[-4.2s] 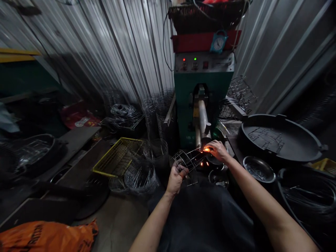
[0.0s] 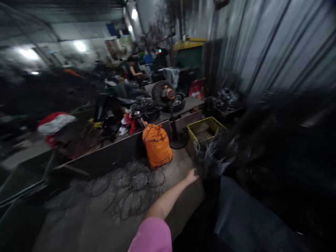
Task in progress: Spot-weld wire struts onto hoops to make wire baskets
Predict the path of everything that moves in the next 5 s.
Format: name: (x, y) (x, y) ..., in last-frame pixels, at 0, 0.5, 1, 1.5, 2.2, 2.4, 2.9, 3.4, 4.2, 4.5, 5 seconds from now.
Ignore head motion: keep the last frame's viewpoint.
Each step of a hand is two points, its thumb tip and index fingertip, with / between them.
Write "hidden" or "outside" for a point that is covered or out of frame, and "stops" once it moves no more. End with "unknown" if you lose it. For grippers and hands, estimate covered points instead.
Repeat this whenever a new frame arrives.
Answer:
curved wire basket frame: hidden (221, 156) (247, 150) (306, 233) outside outside outside outside (300, 232) (294, 225) (318, 218)
left hand: (201, 175)/(199, 170) (226, 169)/(224, 168) (237, 145)/(237, 147) (277, 187)/(274, 186) outside outside outside (334, 224)/outside (328, 248)/(305, 217) (315, 240)/(300, 212) (335, 241)/(320, 210)

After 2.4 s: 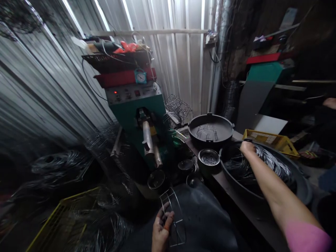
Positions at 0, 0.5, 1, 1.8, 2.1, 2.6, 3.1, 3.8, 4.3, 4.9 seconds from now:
curved wire basket frame: (173, 217) (171, 220) (161, 215) (154, 219) (150, 220) (150, 198) (151, 192) (151, 183) (152, 181) (152, 179)
U-shaped wire hoop: hidden hidden (195, 185) (169, 212) (170, 201) (165, 186) (164, 181) (163, 173) (163, 169) (163, 168)
left hand: (172, 212)/(169, 202) (170, 214)/(167, 204) (143, 206)/(158, 200) (158, 213)/(152, 201) (155, 217)/(149, 204) (157, 204)/(150, 190) (156, 194)/(150, 183) (156, 183)/(150, 175) (157, 179)/(151, 171) (156, 177)/(150, 169)

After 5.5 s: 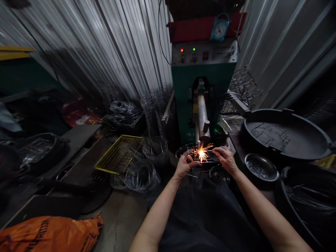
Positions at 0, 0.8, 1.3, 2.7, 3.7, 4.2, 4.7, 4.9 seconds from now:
curved wire basket frame: (193, 161) (192, 163) (192, 162) (193, 160) (186, 206) (184, 191) (191, 172) (193, 167)
U-shaped wire hoop: (208, 155) (208, 157) (208, 155) (210, 150) (208, 197) (203, 185) (206, 168) (207, 162)
left hand: (199, 162)/(193, 150) (193, 154)/(192, 149) (191, 151)/(191, 148) (193, 147)/(193, 146) (187, 222)/(182, 195) (188, 194)/(177, 173) (196, 173)/(186, 158) (199, 167)/(188, 154)
right hand: (214, 151)/(212, 152) (215, 157)/(214, 156) (217, 155)/(216, 155) (218, 151)/(217, 152) (221, 184)/(224, 173) (210, 180)/(211, 178) (212, 162)/(217, 165) (214, 157)/(218, 159)

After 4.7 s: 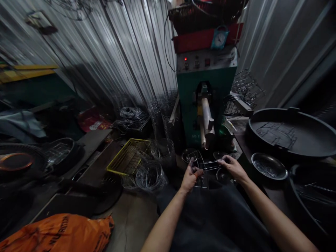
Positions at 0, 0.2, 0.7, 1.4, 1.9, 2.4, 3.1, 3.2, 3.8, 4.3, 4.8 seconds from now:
curved wire basket frame: (198, 169) (200, 165) (201, 162) (202, 159) (202, 160) (202, 161) (202, 159) (202, 160) (202, 160) (201, 161) (201, 158)
U-shaped wire hoop: (212, 165) (213, 160) (214, 153) (214, 151) (214, 151) (215, 152) (214, 151) (214, 151) (214, 151) (215, 152) (214, 148)
left hand: (202, 169)/(193, 158) (205, 164)/(194, 154) (206, 157)/(196, 148) (206, 154)/(197, 147) (206, 154)/(197, 147) (207, 157)/(197, 148) (206, 155)/(197, 146) (206, 155)/(197, 146) (205, 154)/(198, 147) (205, 153)/(200, 153) (203, 149)/(199, 150)
right hand: (218, 160)/(223, 163) (219, 155)/(224, 158) (218, 148)/(223, 151) (218, 145)/(223, 148) (218, 145)/(223, 148) (219, 147)/(224, 150) (218, 145)/(223, 148) (218, 145)/(223, 148) (219, 148)/(222, 147) (220, 153)/(220, 152) (217, 149)/(219, 150)

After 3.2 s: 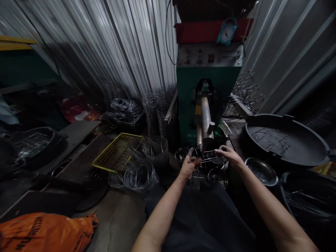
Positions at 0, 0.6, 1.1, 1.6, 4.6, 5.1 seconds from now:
left hand: (202, 158)/(193, 148) (202, 158)/(193, 149) (201, 157)/(195, 155) (199, 153)/(194, 152) unknown
right hand: (215, 149)/(220, 152) (216, 151)/(219, 151) (217, 158)/(216, 156) (214, 153)/(215, 154) unknown

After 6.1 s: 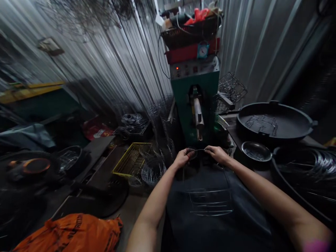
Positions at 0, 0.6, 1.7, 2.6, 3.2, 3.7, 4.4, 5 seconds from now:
curved wire basket frame: (211, 202) (208, 191) (209, 179) (208, 179) (207, 180) (205, 180) (194, 186) (190, 192)
U-shaped wire hoop: (204, 160) (202, 152) (204, 149) (203, 148) (202, 149) (200, 150) (192, 153) (199, 171)
left hand: (195, 152)/(195, 152) (195, 147)/(197, 145) (195, 143)/(197, 142) (195, 142)/(197, 142) (178, 164)/(184, 175) (184, 180)/(189, 181) (177, 185)/(177, 182) (188, 197)/(188, 193)
right hand: (205, 151)/(204, 152) (205, 145)/(204, 147) (206, 141)/(205, 143) (206, 140)/(207, 144) (214, 142)/(213, 147) (213, 143)/(213, 148) (209, 151)/(206, 154) (253, 153)/(252, 153)

